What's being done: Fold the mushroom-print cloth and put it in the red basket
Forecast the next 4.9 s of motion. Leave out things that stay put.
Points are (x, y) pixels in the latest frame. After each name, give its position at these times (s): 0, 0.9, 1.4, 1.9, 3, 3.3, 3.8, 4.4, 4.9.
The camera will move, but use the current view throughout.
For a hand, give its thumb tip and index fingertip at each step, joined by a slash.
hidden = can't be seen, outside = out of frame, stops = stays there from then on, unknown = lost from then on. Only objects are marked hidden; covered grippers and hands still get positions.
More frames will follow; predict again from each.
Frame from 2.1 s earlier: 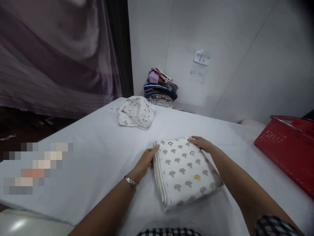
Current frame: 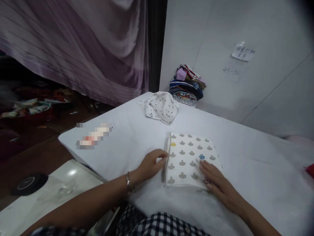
left hand: (164, 160)/(169, 158) (171, 149)/(167, 151) (171, 149)/(168, 152) (172, 149)/(168, 153) (171, 149)/(169, 153) (171, 149)/(169, 152) (175, 142)/(171, 142) (171, 141)/(170, 136) (168, 141)/(168, 131)
right hand: (207, 185)/(200, 168) (191, 154)/(189, 144) (171, 133)/(172, 134) (171, 134)/(173, 135) (171, 179)/(169, 179) (166, 181)/(166, 182) (161, 189)/(165, 184) (163, 188)/(164, 182) (172, 176)/(167, 167)

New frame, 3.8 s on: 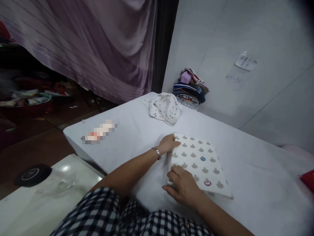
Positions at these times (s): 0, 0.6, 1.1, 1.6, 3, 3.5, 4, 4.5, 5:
white mushroom-print cloth: (197, 161) (197, 160) (197, 161) (194, 161) (193, 161) (194, 160) (197, 162) (198, 163) (195, 170)
left hand: (179, 143)/(174, 142) (174, 142)/(174, 137) (171, 141)/(172, 132) (171, 141)/(171, 133) (172, 141)/(176, 136) (176, 149)/(170, 138) (176, 158)/(170, 142) (180, 154)/(170, 144) (180, 148)/(174, 137)
right hand: (165, 187)/(169, 182) (167, 186)/(168, 181) (177, 175)/(172, 166) (183, 147)/(179, 144) (207, 150)/(209, 144) (228, 173)/(227, 168) (225, 173)/(218, 165) (222, 167)/(215, 166) (221, 192)/(215, 193)

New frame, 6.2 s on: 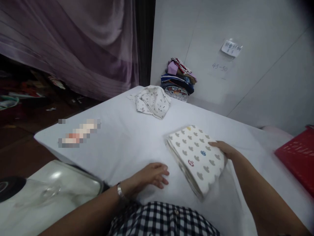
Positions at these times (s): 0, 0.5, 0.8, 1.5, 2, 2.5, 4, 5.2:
left hand: (169, 169)/(168, 172) (182, 151)/(182, 152) (174, 144)/(172, 142) (175, 142)/(175, 146) (175, 140)/(174, 141) (175, 138)/(174, 142) (180, 149)/(184, 149) (176, 150)/(180, 152)
right hand: (208, 145)/(207, 146) (216, 151)/(214, 153) (211, 147)/(214, 141) (185, 159)/(185, 145) (185, 160)/(183, 146) (185, 158)/(184, 144) (190, 151)/(190, 143) (215, 149)/(218, 153)

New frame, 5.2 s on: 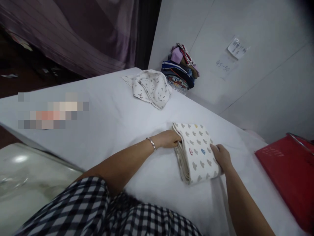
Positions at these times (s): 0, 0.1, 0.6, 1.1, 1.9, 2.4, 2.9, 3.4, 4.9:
left hand: (176, 143)/(180, 146) (176, 143)/(181, 146) (184, 151)/(187, 146) (196, 161)/(189, 144) (187, 161)/(182, 156) unknown
right hand: (212, 145)/(213, 149) (212, 145)/(213, 151) (213, 145)/(213, 151) (211, 145)/(212, 151) (212, 147)/(211, 150) (211, 147)/(212, 150) (216, 155)/(214, 155) (217, 159)/(215, 157) (209, 142)/(209, 143)

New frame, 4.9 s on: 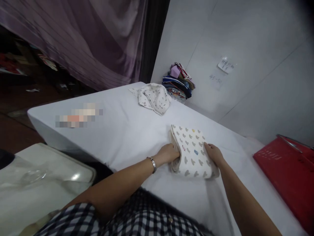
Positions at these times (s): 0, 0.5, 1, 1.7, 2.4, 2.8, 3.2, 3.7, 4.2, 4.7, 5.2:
left hand: (180, 154)/(176, 153) (176, 150)/(174, 150) (175, 138)/(173, 137) (176, 134)/(174, 137) (174, 133)/(172, 136) (175, 134)/(173, 136) (174, 133)/(173, 136) (174, 134)/(173, 135) (174, 133)/(172, 136) (174, 133)/(172, 136) (178, 141)/(174, 135)
right hand: (205, 143)/(206, 145) (203, 138)/(204, 143) (199, 133)/(202, 136) (197, 132)/(201, 132) (192, 130)/(194, 129) (178, 135)/(180, 137) (180, 135)/(181, 137) (178, 133)/(179, 136) (177, 136)/(176, 135) (178, 170)/(178, 158) (180, 171)/(180, 161)

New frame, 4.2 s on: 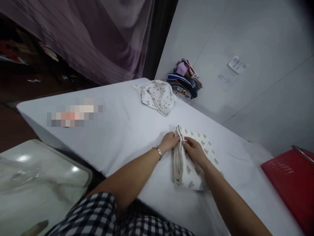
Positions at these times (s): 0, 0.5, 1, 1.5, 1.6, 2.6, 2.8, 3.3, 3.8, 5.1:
white mushroom-print cloth: (196, 159) (198, 158) (200, 160) (201, 162) (202, 162) (201, 163) (201, 162) (198, 162) (198, 164) (194, 163)
left hand: (179, 137)/(176, 140) (178, 138)/(176, 140) (184, 147)/(178, 139) (184, 164)/(181, 155) (184, 166)/(182, 155) (185, 174)/(184, 157) (184, 176)/(183, 152) (179, 172)/(176, 147) (177, 172)/(173, 148) (193, 149)/(193, 140)
right hand: (183, 142)/(181, 140) (183, 182)/(183, 167) (186, 185)/(186, 172) (183, 190)/(185, 171) (182, 187)/(186, 168) (182, 189)/(188, 167) (180, 190)/(185, 168) (200, 181)/(203, 167) (183, 149)/(184, 138) (190, 141)/(192, 134)

